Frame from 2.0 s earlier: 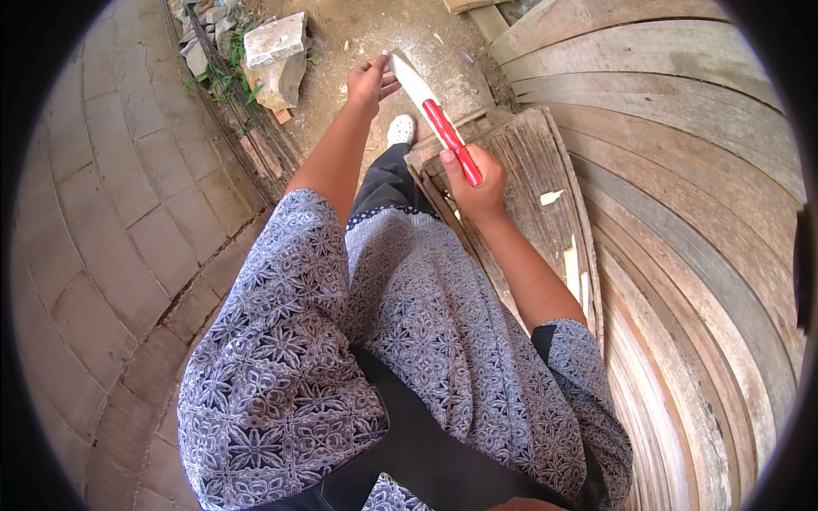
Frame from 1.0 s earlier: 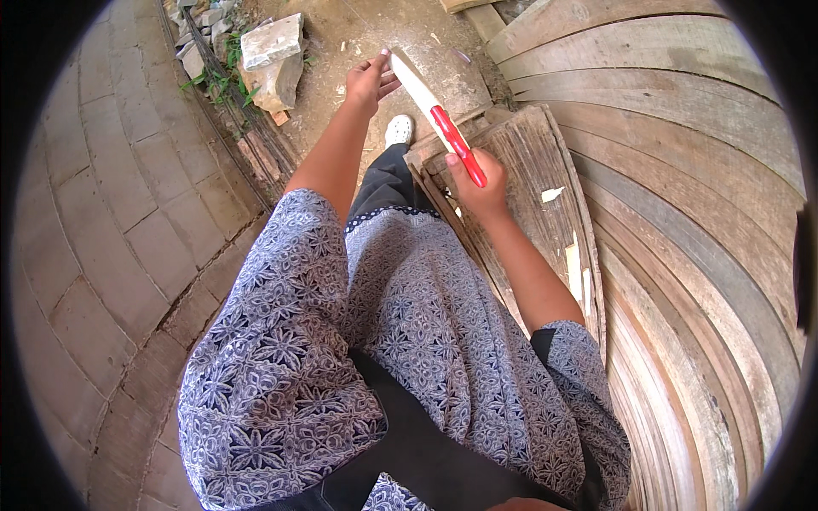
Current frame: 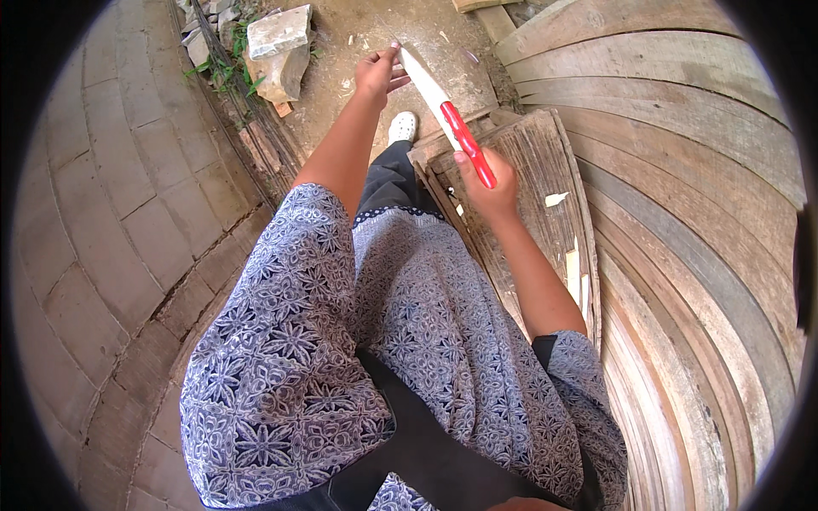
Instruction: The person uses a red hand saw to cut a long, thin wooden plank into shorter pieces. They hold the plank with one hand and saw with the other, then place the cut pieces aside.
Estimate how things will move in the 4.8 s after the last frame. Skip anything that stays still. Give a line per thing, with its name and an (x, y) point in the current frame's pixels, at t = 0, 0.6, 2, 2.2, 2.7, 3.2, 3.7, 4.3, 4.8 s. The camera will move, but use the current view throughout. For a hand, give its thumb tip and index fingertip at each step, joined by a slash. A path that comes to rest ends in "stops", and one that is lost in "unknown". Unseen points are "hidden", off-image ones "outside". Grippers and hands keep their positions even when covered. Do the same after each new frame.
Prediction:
red-handled hand saw: (449, 112) (454, 114) outside hidden outside (347, 57) (301, 95) (319, 103) (326, 101)
left hand: (396, 47)/(396, 54) (404, 49)/(402, 58) (260, 274)/(262, 280) (208, 214)/(212, 223) (416, 147)/(415, 140) (410, 120)/(397, 107) (340, 125)/(331, 114) (367, 153)/(313, 101) (364, 151)/(323, 102)
right hand: (457, 155)/(470, 168) (461, 158)/(477, 176) outside unknown

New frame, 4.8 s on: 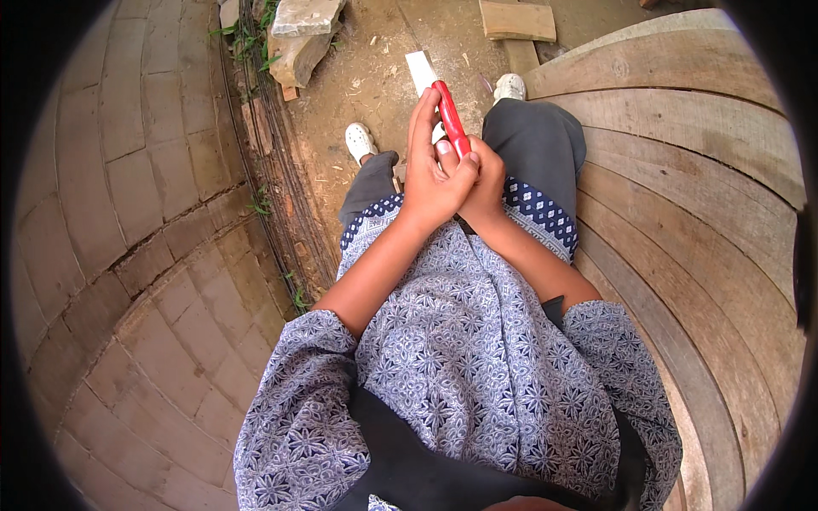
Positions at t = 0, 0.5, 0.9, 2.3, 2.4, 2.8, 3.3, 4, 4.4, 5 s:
red-handled hand saw: (442, 95) (443, 98) (443, 98) (440, 101) (440, 99) (441, 100) (442, 100) (456, 126) (450, 109) (452, 128)
left hand: (471, 157)/(437, 95) (469, 163)/(437, 99) (469, 162)/(437, 99) (454, 111)/(425, 73) (454, 110)/(425, 71) (455, 110)/(425, 73) (455, 111)/(427, 74) (470, 136)/(432, 96) (469, 113)/(428, 82) (465, 135)/(427, 100)
right hand: (439, 144)/(454, 160) (437, 149)/(458, 168) (438, 148)/(459, 168) (440, 157)/(451, 171) (439, 158)/(452, 172) (439, 158)/(452, 172) (439, 159)/(452, 173) (458, 188)/(464, 200) (458, 165)/(464, 179) (456, 202)/(461, 206)

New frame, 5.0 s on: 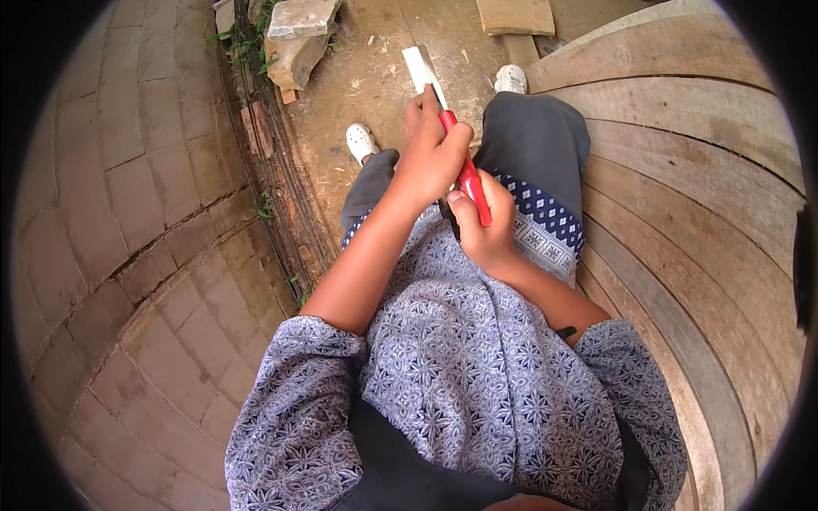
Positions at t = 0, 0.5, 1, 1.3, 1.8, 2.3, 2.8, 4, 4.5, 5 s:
red-handled hand saw: (449, 119) (459, 96) (451, 96) (451, 96) (460, 112) (436, 66) (427, 46) (467, 160) (451, 114) (426, 62)
left hand: (462, 125)/(424, 92) (473, 104)/(430, 73) (462, 99)/(423, 71) (462, 101)/(423, 72) (475, 114)/(428, 87) (449, 65)/(420, 64) (439, 40)/(423, 51) (477, 161)/(449, 152) (459, 111)/(432, 113) (425, 29)/(405, 35)
right hand: (453, 194)/(460, 199) (466, 169)/(495, 141) (459, 166)/(479, 111) (459, 166)/(480, 111) (479, 185)/(491, 126) (445, 124)/(464, 76) (435, 92)/(451, 53) (480, 238)/(495, 168) (457, 183)/(477, 123) (404, 73)/(413, 40)

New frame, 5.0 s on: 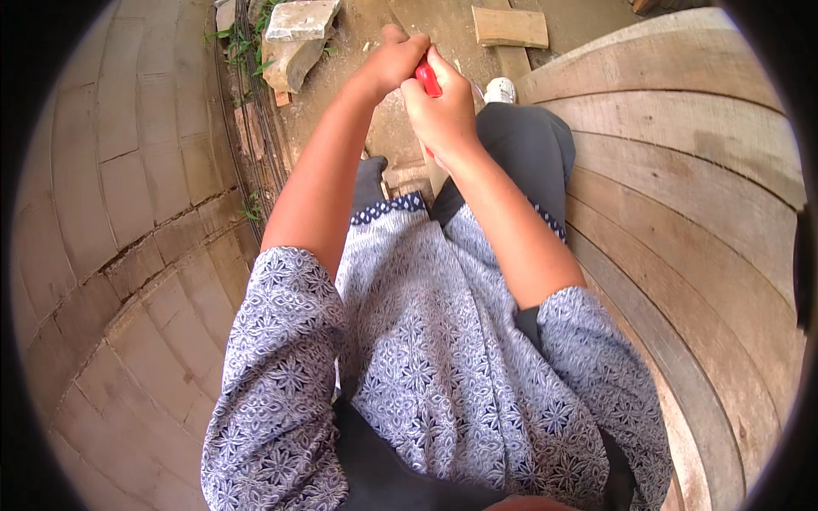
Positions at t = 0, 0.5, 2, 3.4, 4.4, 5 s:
red-handled hand saw: (426, 73) (462, 182) (434, 103) (481, 248) (430, 81) (444, 150)
left hand: (428, 41)/(408, 45) (462, 137)/(433, 135) (431, 59)/(413, 63) (495, 191)/(482, 203) (439, 46)/(436, 61) (453, 104)/(449, 117)
right hand: (405, 82)/(415, 51) (456, 202)/(473, 143) (424, 117)/(434, 73) (460, 254)/(459, 205) (410, 84)/(411, 82) (426, 155)/(426, 130)

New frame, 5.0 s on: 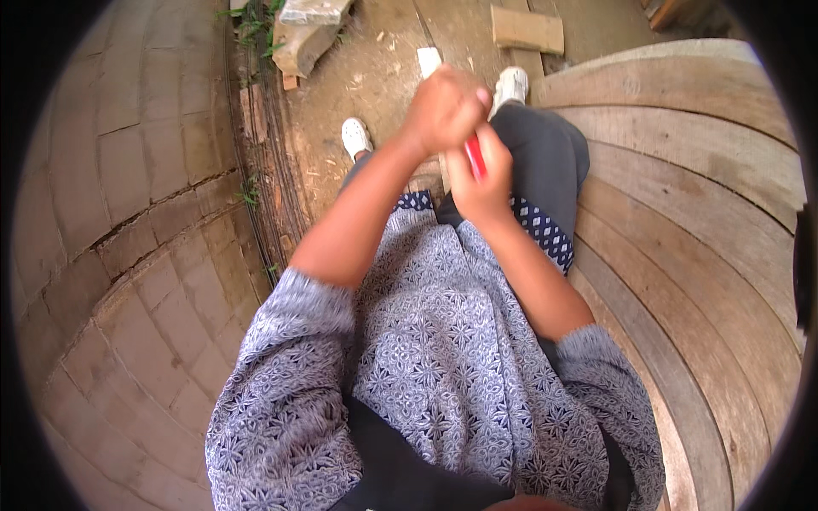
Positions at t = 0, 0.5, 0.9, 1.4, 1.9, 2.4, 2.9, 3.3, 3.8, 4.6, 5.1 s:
red-handled hand saw: (472, 146) (465, 152) (475, 88) (477, 146) (516, 285) (487, 151) (476, 73) (474, 159) (482, 118) (504, 194) (465, 55)
left hand: (486, 100)/(477, 112) (531, 223)/(508, 225) (487, 46)/(480, 65) (493, 102)/(482, 116) (534, 232)/(515, 235) (503, 105)/(492, 119) (496, 53)/(481, 55) (535, 219)/(515, 223) (494, 75)/(483, 90) (520, 149)/(507, 156) (478, 45)/(473, 42)
right hand: (453, 149)/(454, 123) (481, 259)/(483, 223) (454, 93)/(451, 83) (456, 147)/(461, 120) (492, 277)/(499, 236) (468, 149)/(471, 126) (456, 72)/(454, 69) (491, 269)/(498, 221) (461, 118)/(464, 110) (479, 189)/(484, 172) (442, 58)/(440, 59)

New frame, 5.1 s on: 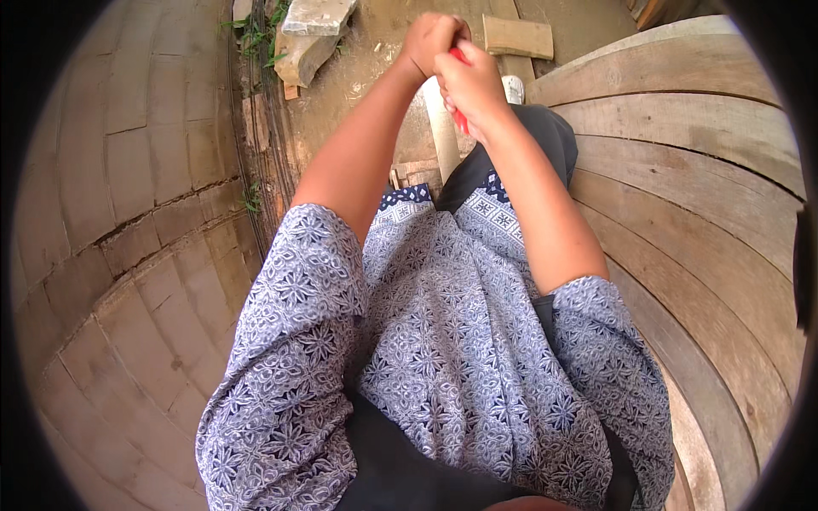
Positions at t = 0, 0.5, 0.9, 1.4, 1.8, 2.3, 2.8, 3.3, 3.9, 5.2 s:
red-handled hand saw: (458, 56) (482, 167) (457, 111) (438, 45) (495, 227) (453, 93) (451, 90) (449, 86) (461, 87) (454, 111)
left hand: (469, 47)/(465, 45) (488, 129)/(486, 132) (467, 66)/(465, 83) (450, 25)/(448, 33) (511, 167)/(498, 183) (459, 47)/(463, 75) unknown
right hand: (436, 59)/(435, 60) (460, 161)/(465, 132) (436, 106)/(441, 90) (422, 46)/(419, 47) (472, 227)/(471, 193) (432, 97)/(439, 68) (440, 118)/(457, 73) (435, 116)/(454, 77) (443, 122)/(461, 88) (433, 101)/(440, 98)

